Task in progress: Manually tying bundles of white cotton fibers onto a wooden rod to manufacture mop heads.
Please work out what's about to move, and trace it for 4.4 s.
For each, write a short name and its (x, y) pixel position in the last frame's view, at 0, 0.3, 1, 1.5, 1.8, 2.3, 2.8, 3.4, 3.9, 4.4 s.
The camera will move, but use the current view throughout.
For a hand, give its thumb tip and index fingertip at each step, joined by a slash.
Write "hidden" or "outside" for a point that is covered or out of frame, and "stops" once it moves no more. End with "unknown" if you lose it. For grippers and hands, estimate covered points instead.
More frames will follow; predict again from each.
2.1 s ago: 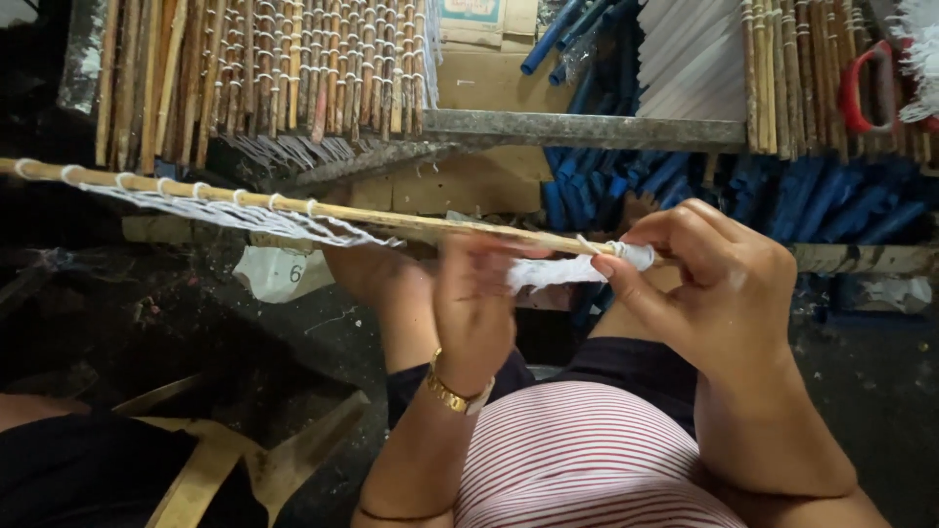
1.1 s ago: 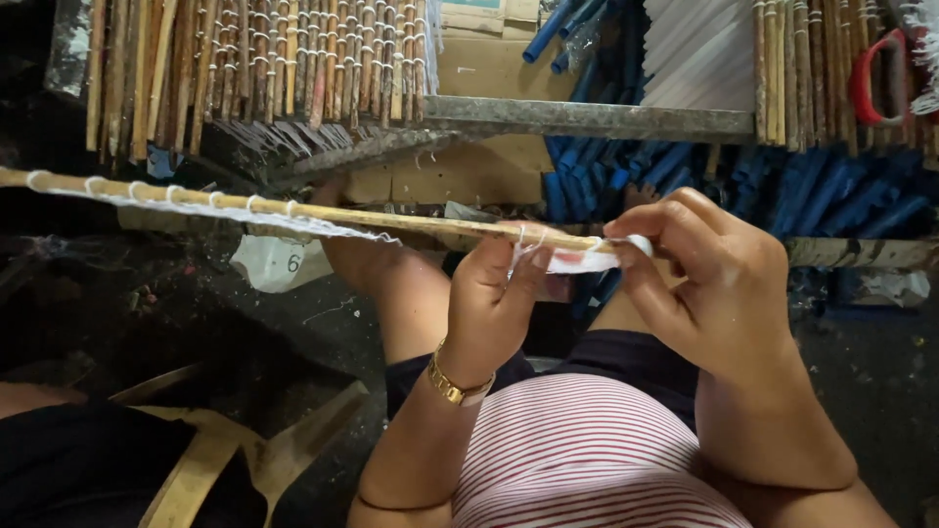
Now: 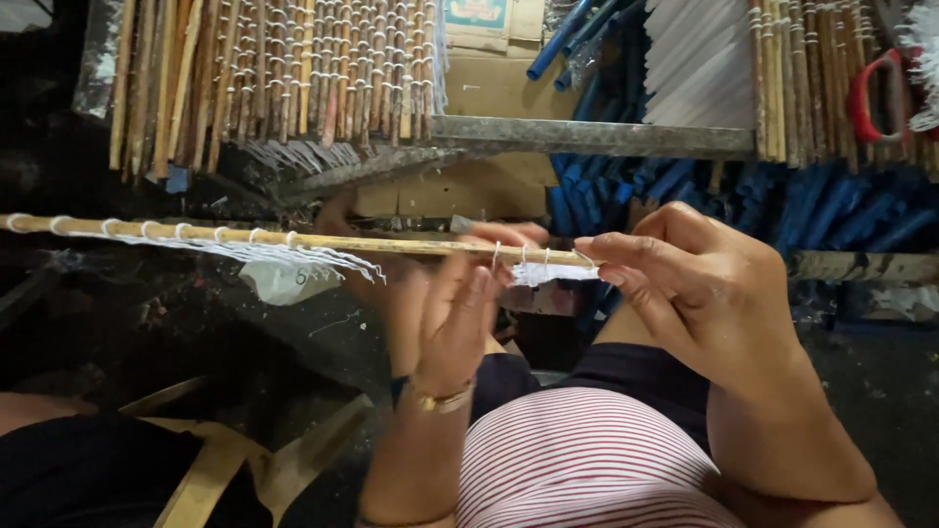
wooden rod with hanging white strings: (308, 241) (242, 230) (373, 219) (444, 123) (415, 186) (317, 252) (312, 234) (315, 267) (311, 250) (294, 270)
bundle of white cotton strings: (560, 271) (578, 290) (618, 265) (679, 235) (648, 249) (609, 285) (597, 277) (608, 286) stops
left hand: (485, 265)/(517, 243) (458, 268)/(478, 286) (365, 265)/(398, 289) (404, 260)/(420, 268) (466, 262)/(466, 216) (571, 275)/(585, 247) (570, 298)/(579, 281) (556, 292)/(575, 288) (554, 292)/(543, 280) (551, 280)/(534, 262)
right hand: (611, 264)/(587, 239) (598, 275)/(573, 250) (682, 247)/(671, 225) (754, 198)/(742, 179) (699, 236)/(688, 206) (635, 283)/(622, 263) (603, 280)/(597, 252) (575, 289)/(607, 267) (581, 285)/(615, 259) (576, 282)/(618, 261)

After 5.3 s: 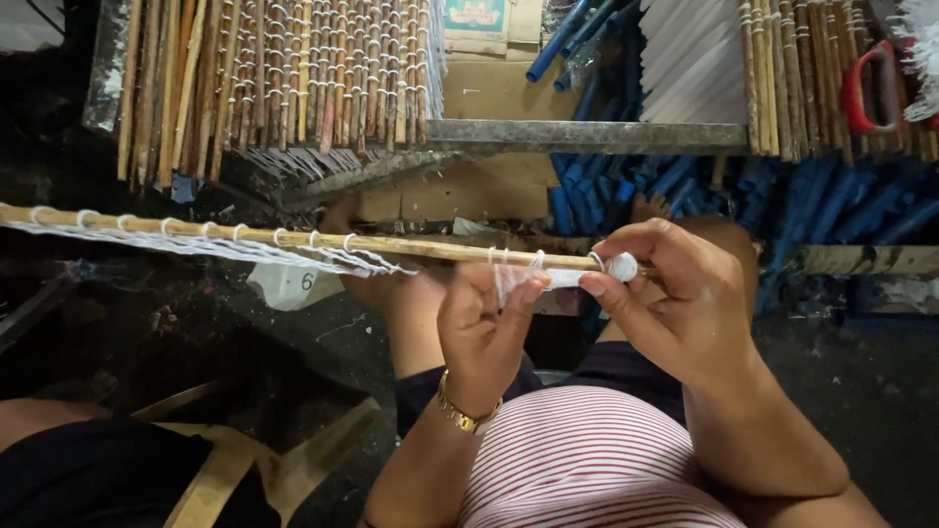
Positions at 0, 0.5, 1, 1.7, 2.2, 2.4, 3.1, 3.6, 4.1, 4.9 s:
wooden rod with hanging white strings: (308, 239) (290, 256) (240, 270) (225, 283) (207, 276) (199, 293) (184, 323) (172, 330) (160, 313) (229, 260)
bundle of white cotton strings: (575, 274) (571, 276) (538, 276) (553, 285) (534, 287) (532, 286) (516, 286) (514, 293) (533, 285) (540, 246)
left hand: (537, 287)/(521, 277) (521, 282)/(516, 242) (495, 283)/(514, 275) (500, 299)/(515, 281) (450, 297)/(455, 276) (434, 297)/(452, 288) (406, 296)/(409, 277) (409, 309)/(389, 255) (387, 309)/(417, 350) (339, 289)/(371, 319)
right hand: (589, 277)/(603, 251) (578, 268)/(594, 252) (549, 269)/(566, 249) (551, 275)/(555, 257) (546, 261)/(561, 256) (557, 256)/(562, 252) (550, 255)/(553, 256) (552, 261)/(554, 256) (549, 260)/(552, 251) (573, 216)/(585, 214)

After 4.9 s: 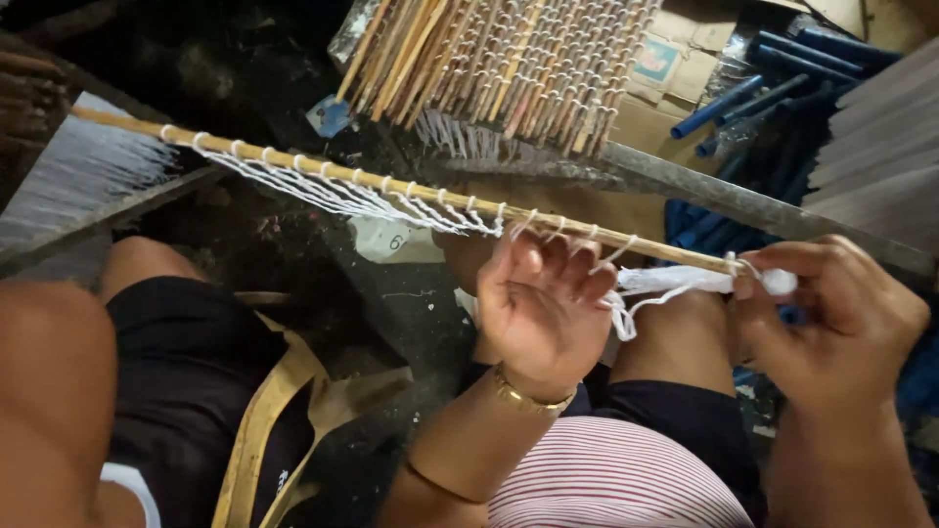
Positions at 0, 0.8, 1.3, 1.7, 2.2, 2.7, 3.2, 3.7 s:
wooden rod with hanging white strings: (418, 191) (485, 138) (433, 193) (431, 202) (433, 195) (433, 207) (417, 210) (401, 242)
bundle of white cotton strings: (693, 279) (765, 271) (715, 303) (692, 301) (698, 301) (700, 306) (685, 309) (725, 315)
left hand: (511, 246)/(534, 280) (577, 286)/(574, 291) (613, 269)/(637, 237) (636, 291)/(649, 285) (658, 305)/(653, 273) (641, 291)/(657, 286) (628, 285)/(640, 269) (636, 307)/(657, 280)
right hand: (741, 263)/(752, 265) (833, 251)/(853, 232) (734, 285)/(740, 280) (744, 288)/(720, 274) (736, 287)/(714, 275) (741, 295)/(706, 268) (712, 301)/(721, 259) (684, 314)/(700, 297)

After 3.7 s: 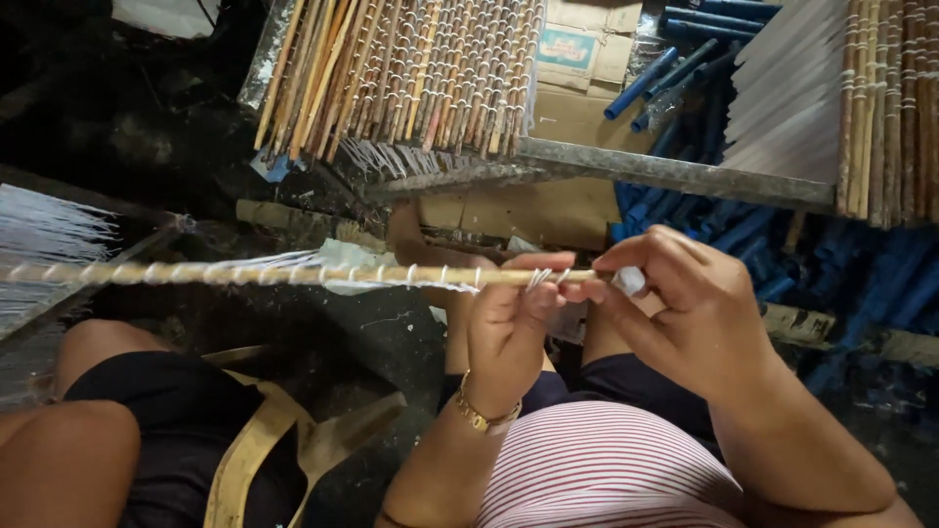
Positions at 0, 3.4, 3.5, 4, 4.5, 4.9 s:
wooden rod with hanging white strings: (308, 274) (327, 244) (335, 246) (278, 292) (281, 296) (267, 295)
bundle of white cotton strings: (624, 280) hidden hidden (765, 198) stops
left hand: (548, 289)/(566, 261) (517, 299)/(537, 284) (517, 305)/(538, 294) (534, 321)/(541, 319) (523, 314)/(525, 316) (475, 311)/(517, 355)
right hand: (590, 287)/(601, 268) (611, 285)/(583, 262) (611, 285)/(583, 262) (607, 315)/(593, 291) (613, 315)/(566, 298) (586, 309)/(581, 288)

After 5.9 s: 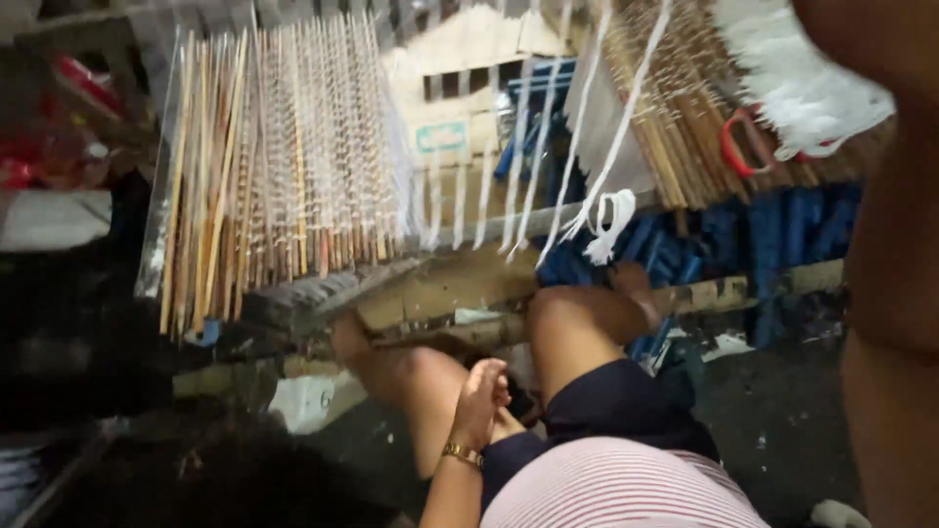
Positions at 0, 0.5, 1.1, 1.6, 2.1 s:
wooden rod with hanging white strings: hidden hidden (432, 88) (407, 98) (385, 146)

